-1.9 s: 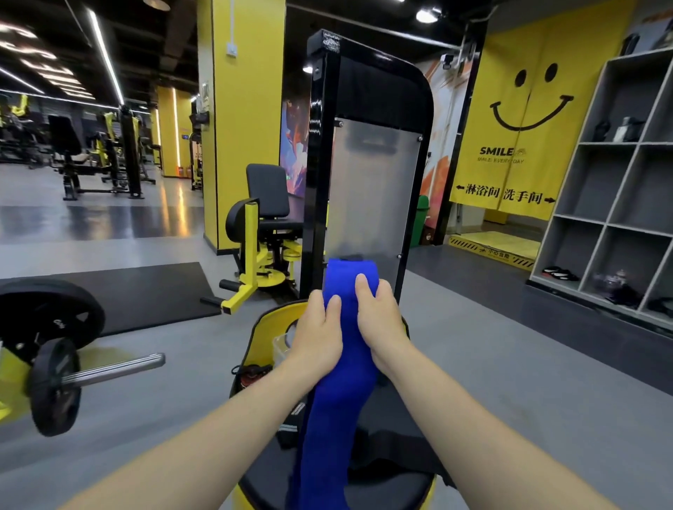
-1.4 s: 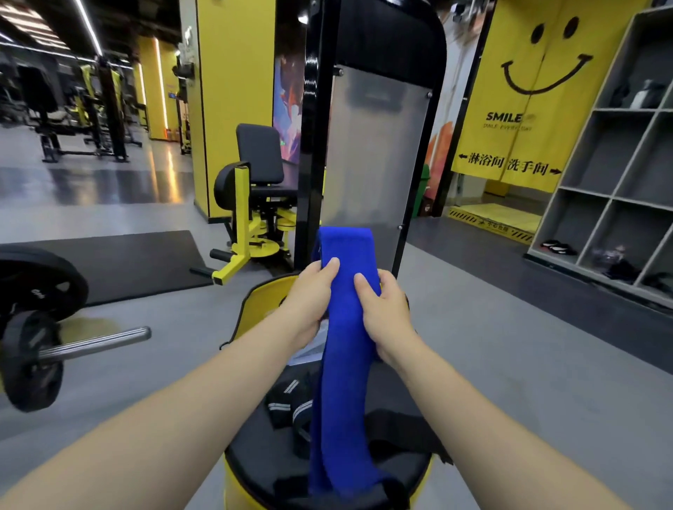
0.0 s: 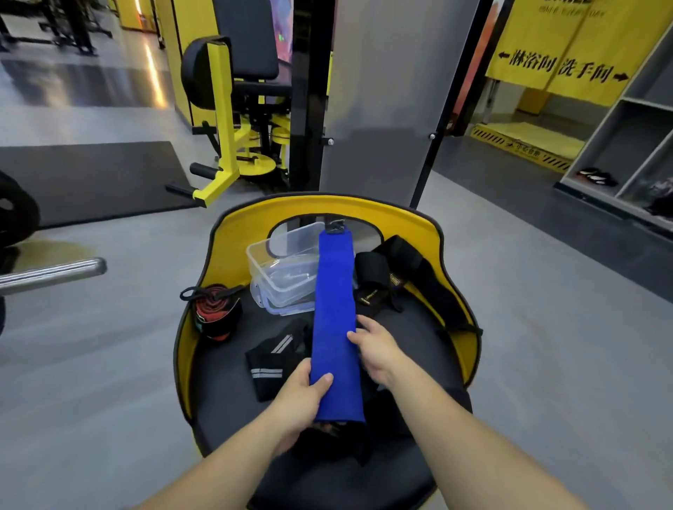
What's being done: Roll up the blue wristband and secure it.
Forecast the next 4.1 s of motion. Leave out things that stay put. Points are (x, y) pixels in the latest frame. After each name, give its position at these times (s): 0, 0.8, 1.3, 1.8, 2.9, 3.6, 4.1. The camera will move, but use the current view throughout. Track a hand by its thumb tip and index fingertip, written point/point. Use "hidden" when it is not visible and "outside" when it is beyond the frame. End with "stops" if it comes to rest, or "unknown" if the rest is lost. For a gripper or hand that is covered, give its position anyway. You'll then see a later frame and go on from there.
blue wrist wrap: (336, 326) (332, 372) (329, 370) (330, 377) stops
left hand: (329, 374)/(333, 367) (326, 445)/(335, 432) (311, 449)/(319, 458) (324, 474)/(321, 486) (328, 500)/(305, 452) outside/(319, 496) (316, 485)/(320, 486)
right hand: (348, 333)/(350, 320) (346, 459)/(347, 455) (349, 448)/(343, 446) (338, 461)/(345, 457) (349, 473)/(350, 467) (333, 500)/(342, 485) (339, 496)/(341, 483)

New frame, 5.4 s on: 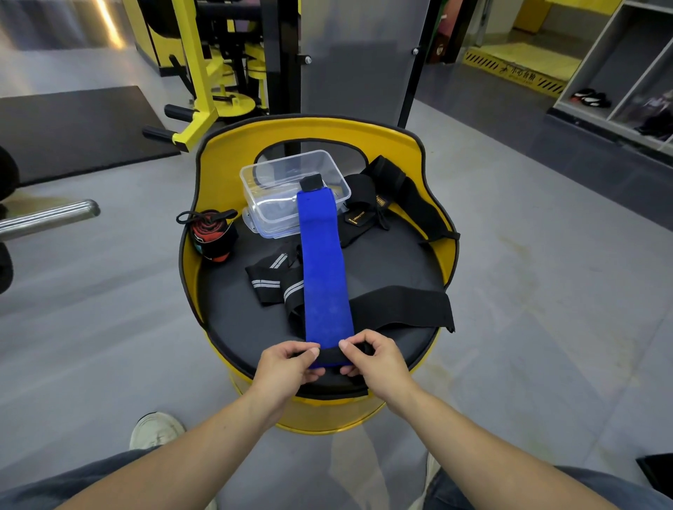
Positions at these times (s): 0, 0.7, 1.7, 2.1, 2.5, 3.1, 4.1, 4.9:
left hand: (315, 351)/(319, 346) (332, 359)/(327, 343) (338, 344)/(332, 332) (331, 336)/(328, 331) (344, 347)/(337, 330) (330, 328)/(328, 324) (340, 335)/(334, 318) (333, 315)/(329, 312)
right hand: (342, 341)/(342, 345) (348, 341)/(346, 346) (351, 323)/(351, 332) (338, 340)/(343, 331) (344, 334)/(348, 333) (348, 318)/(349, 326) (351, 314)/(349, 320) (353, 307)/(355, 318)

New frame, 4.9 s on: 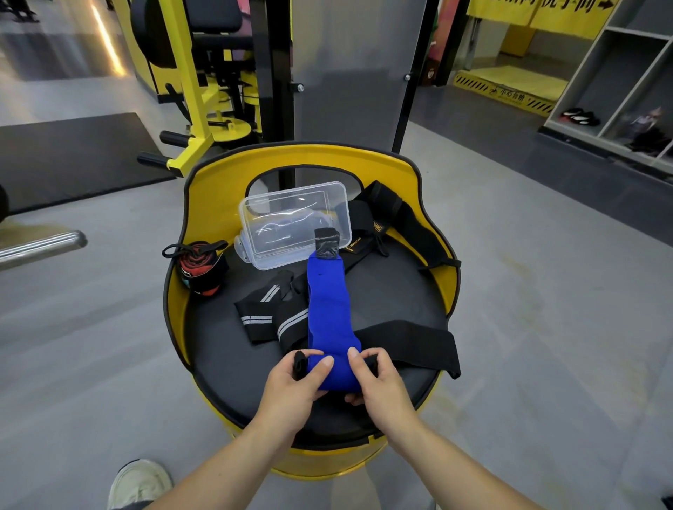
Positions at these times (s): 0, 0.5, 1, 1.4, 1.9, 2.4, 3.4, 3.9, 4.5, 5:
blue wrist wrap: (331, 321) (335, 328) (337, 329) (341, 327) (343, 319) (341, 321) (346, 316) (338, 317) (345, 321) (349, 324)
left hand: (329, 358)/(324, 353) (335, 360)/(322, 349) (334, 356)/(329, 347) (347, 357)/(339, 331) (341, 344)/(333, 320) (357, 366)/(345, 312) (350, 345)/(326, 302) (336, 330)/(335, 330) (344, 334)/(337, 328) (346, 335)/(328, 309)
right hand: (350, 347)/(353, 359) (352, 340)/(352, 355) (352, 347)/(355, 342) (358, 332)/(358, 338) (359, 330)/(361, 318) (362, 328)/(364, 312) (365, 322)/(368, 311) (350, 333)/(353, 322) (357, 321)/(359, 334) (360, 321)/(357, 308)

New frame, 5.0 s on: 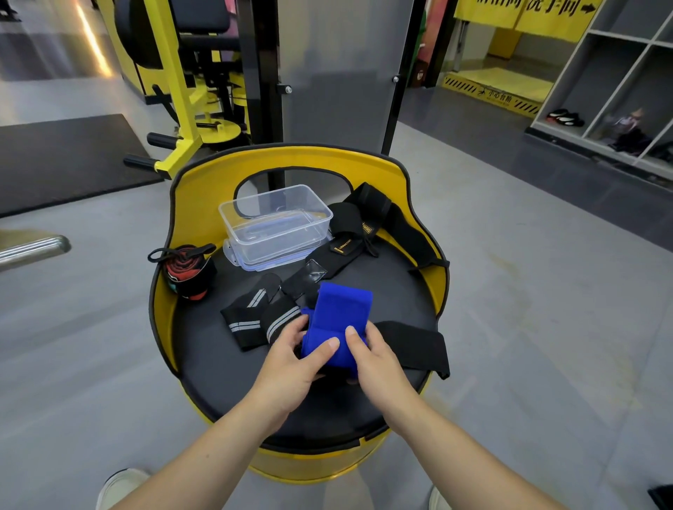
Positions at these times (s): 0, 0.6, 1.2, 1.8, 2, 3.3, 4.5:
blue wrist wrap: (338, 327) (335, 319) (333, 325) (338, 316) (325, 310) (337, 307) (336, 316)
left hand: (335, 338)/(317, 312) (333, 334)/(319, 319) (326, 338)/(326, 316) (335, 340)/(332, 304) (322, 326)/(324, 311) (331, 317)/(330, 305) (332, 323)/(328, 296)
right hand: (349, 323)/(346, 310) (339, 323)/(354, 299) (345, 320)/(340, 319) (354, 316)/(344, 302) (340, 326)/(341, 300) (342, 321)/(342, 299) (342, 319)/(344, 295)

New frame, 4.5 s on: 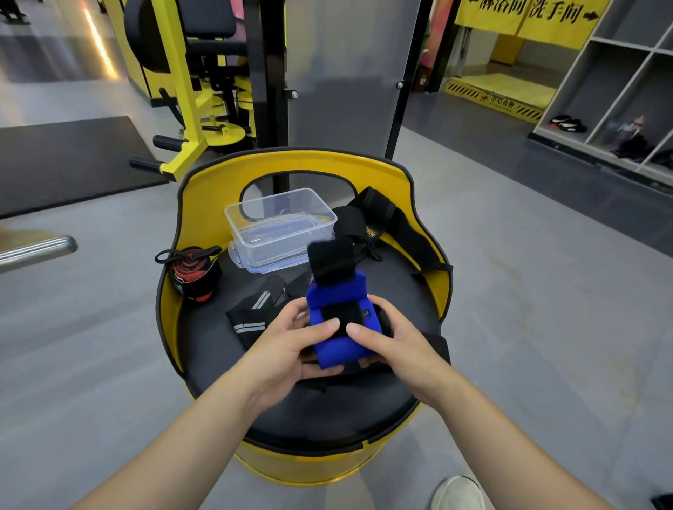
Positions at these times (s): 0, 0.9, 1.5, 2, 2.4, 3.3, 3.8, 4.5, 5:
blue wrist wrap: (342, 319) (339, 337) (330, 314) (321, 303) (341, 300) (348, 316) (367, 350) (339, 325) (337, 323)
left hand: (338, 325)/(334, 299) (333, 331)/(324, 313) (318, 315)/(319, 306) (321, 301)/(311, 291) (337, 302)/(331, 289) (338, 313)/(332, 286) (364, 354)/(362, 318) (333, 312)/(322, 272) (334, 308)/(331, 289)
right hand: (348, 322)/(350, 298) (348, 307)/(343, 300) (351, 326)/(346, 312) (364, 300)/(367, 305) (351, 316)/(359, 291) (365, 293)/(359, 285) (365, 294)/(357, 298) (332, 362)/(332, 289) (332, 350)/(336, 291)

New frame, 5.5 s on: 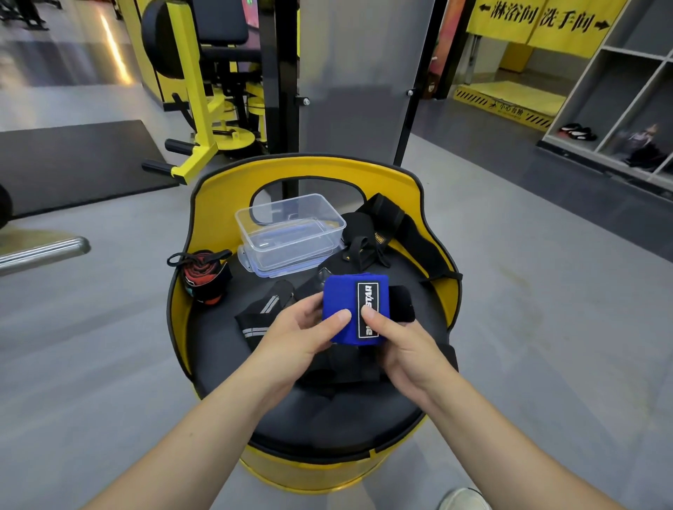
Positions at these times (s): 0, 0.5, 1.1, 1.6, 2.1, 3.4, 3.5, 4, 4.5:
blue wrist wrap: (355, 309) (352, 309) (334, 305) (342, 304) (300, 311) (207, 301) (200, 307) (191, 312) (193, 308)
left hand: (346, 313)/(346, 292) (336, 297)/(358, 308) (332, 302)/(341, 293) (339, 309)/(330, 268) (288, 320)/(293, 291) (143, 294)/(150, 291) (144, 300)/(151, 298) (166, 314)/(169, 317) (167, 320)/(175, 308)
right hand: (363, 315)/(353, 299) (372, 301)/(339, 302) (360, 297)/(337, 290) (346, 302)/(334, 293) (296, 318)/(297, 302) (185, 315)/(220, 293) (182, 321)/(214, 298) (171, 337)/(194, 297) (182, 333)/(205, 299)

